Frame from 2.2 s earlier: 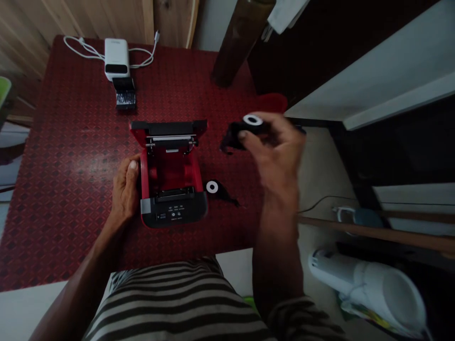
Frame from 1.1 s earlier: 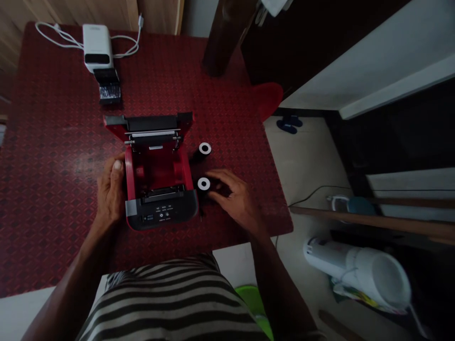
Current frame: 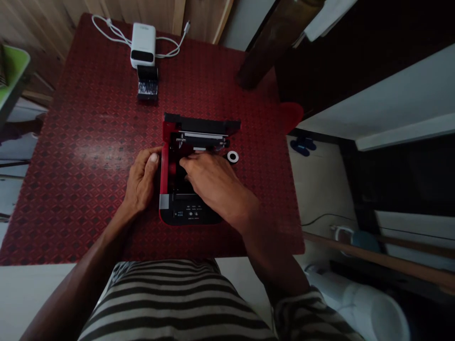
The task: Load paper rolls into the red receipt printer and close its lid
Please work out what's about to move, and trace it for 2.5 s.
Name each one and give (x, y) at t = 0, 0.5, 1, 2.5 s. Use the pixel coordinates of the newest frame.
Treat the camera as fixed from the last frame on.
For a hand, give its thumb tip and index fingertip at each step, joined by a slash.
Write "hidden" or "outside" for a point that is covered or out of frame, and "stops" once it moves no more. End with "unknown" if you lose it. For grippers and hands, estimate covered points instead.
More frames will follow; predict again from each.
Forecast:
right hand: (188, 167)/(182, 176) (194, 185)/(179, 193) (198, 184)/(189, 197) (203, 223)/(225, 191)

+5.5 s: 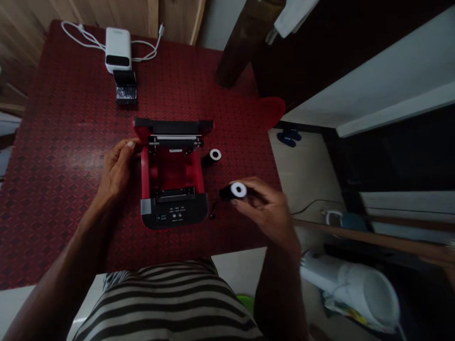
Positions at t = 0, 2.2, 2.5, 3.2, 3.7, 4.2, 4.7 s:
black paper roll with wide core: (213, 157) (167, 175) (166, 180) hidden hidden hidden hidden
black paper roll with narrow core: (235, 191) hidden hidden hidden (213, 188) stops
left hand: (137, 138)/(139, 156) (139, 141)/(143, 150) (126, 129)/(143, 138) (155, 185)/(141, 155) (156, 187)/(147, 160) (150, 201)/(143, 170) (153, 197)/(144, 168)
right hand: (228, 198)/(229, 187) (180, 170)/(162, 175) (185, 195)/(161, 203) (185, 207)/(168, 210) (183, 206)/(166, 206) (186, 227)/(212, 195) (188, 218)/(201, 191)

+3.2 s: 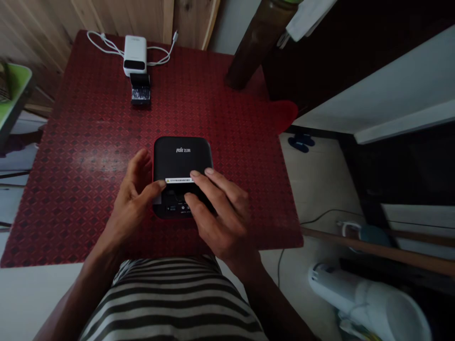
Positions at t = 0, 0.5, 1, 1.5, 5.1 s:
black paper roll with narrow core: hidden (221, 183) (221, 183) (221, 183) (179, 171)
left hand: (166, 177)/(154, 149) (167, 179)/(159, 155) (160, 192)/(155, 164) (163, 188)/(155, 162) (157, 124)/(155, 156)
right hand: (194, 199)/(177, 200) (192, 198)/(176, 197) (194, 219)/(221, 188) (195, 212)/(209, 185) (184, 171)/(175, 174)

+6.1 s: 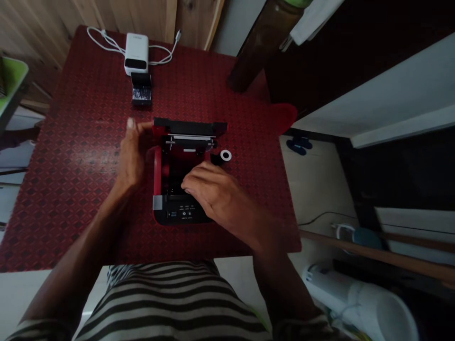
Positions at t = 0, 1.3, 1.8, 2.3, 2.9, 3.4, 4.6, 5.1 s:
black paper roll with narrow core: (180, 179) (180, 179) (180, 179) (180, 179) (180, 179) (180, 173) (223, 192) (225, 192)
right hand: (186, 186)/(180, 196) (212, 209)/(215, 192) (189, 216)/(201, 194) (190, 217)/(201, 195) (192, 218)/(202, 194) (194, 172)/(179, 172) (216, 196)/(213, 186) (235, 178)/(232, 166)

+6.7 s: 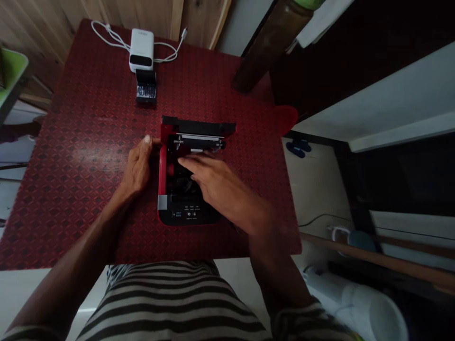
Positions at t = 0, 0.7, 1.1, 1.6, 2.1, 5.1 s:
black paper roll with wide core: (185, 173) (230, 157) stops
left hand: (148, 131)/(168, 150) (167, 144)/(168, 131) (170, 183)/(165, 157) (165, 186)/(161, 160) (166, 196)/(161, 167) unknown
right hand: (198, 173)/(173, 171) (198, 202)/(187, 201) (196, 205)/(185, 201) (199, 213)/(190, 199) (199, 217)/(229, 191) (226, 196)/(219, 185)

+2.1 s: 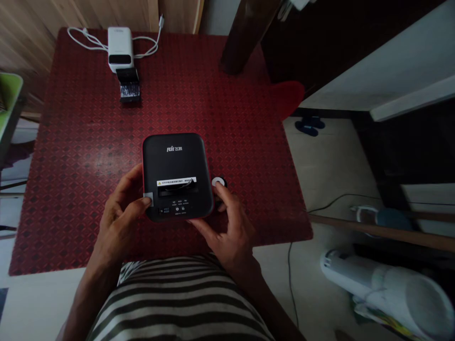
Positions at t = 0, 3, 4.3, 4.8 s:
black paper roll with narrow core: (218, 184) (216, 182) (169, 171) (170, 174)
right hand: (190, 212)/(213, 181) (220, 187)/(212, 177) (178, 183)/(166, 191) (187, 190)/(175, 199)

